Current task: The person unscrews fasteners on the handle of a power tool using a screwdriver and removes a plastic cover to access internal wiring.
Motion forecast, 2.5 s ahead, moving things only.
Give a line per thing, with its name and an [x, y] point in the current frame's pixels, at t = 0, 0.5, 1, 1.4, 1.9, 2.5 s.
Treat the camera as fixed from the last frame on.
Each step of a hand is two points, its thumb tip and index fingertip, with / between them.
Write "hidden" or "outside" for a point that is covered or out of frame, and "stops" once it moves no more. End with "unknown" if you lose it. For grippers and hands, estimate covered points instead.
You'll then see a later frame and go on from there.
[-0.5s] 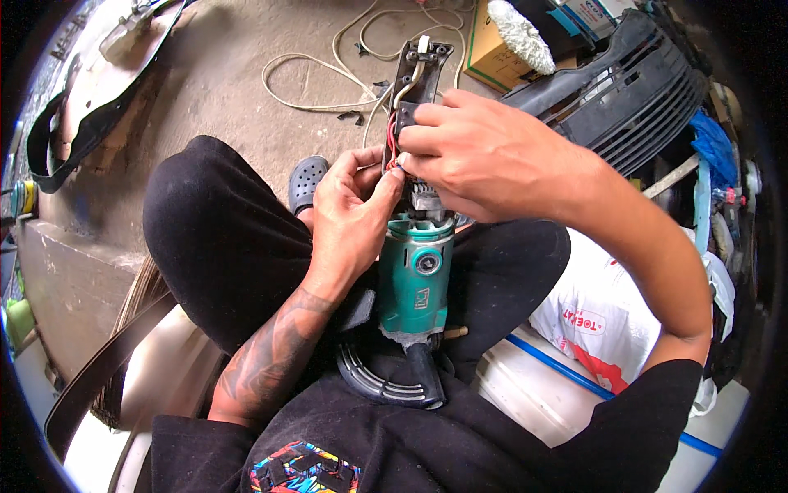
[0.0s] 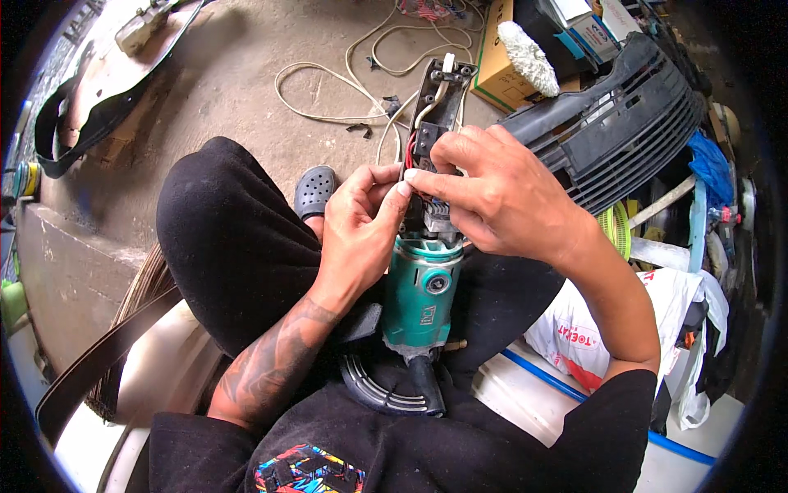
left hand: [409, 185]/[406, 171] [405, 180]/[410, 168] [419, 185]/[421, 178] [409, 173]/[408, 184] [410, 166]/[400, 179] [413, 171]/[402, 169]
right hand: [453, 205]/[426, 180] [458, 200]/[432, 181] [450, 192]/[454, 177] [499, 137]/[517, 89] [419, 169]/[414, 165] [430, 175]/[419, 167]

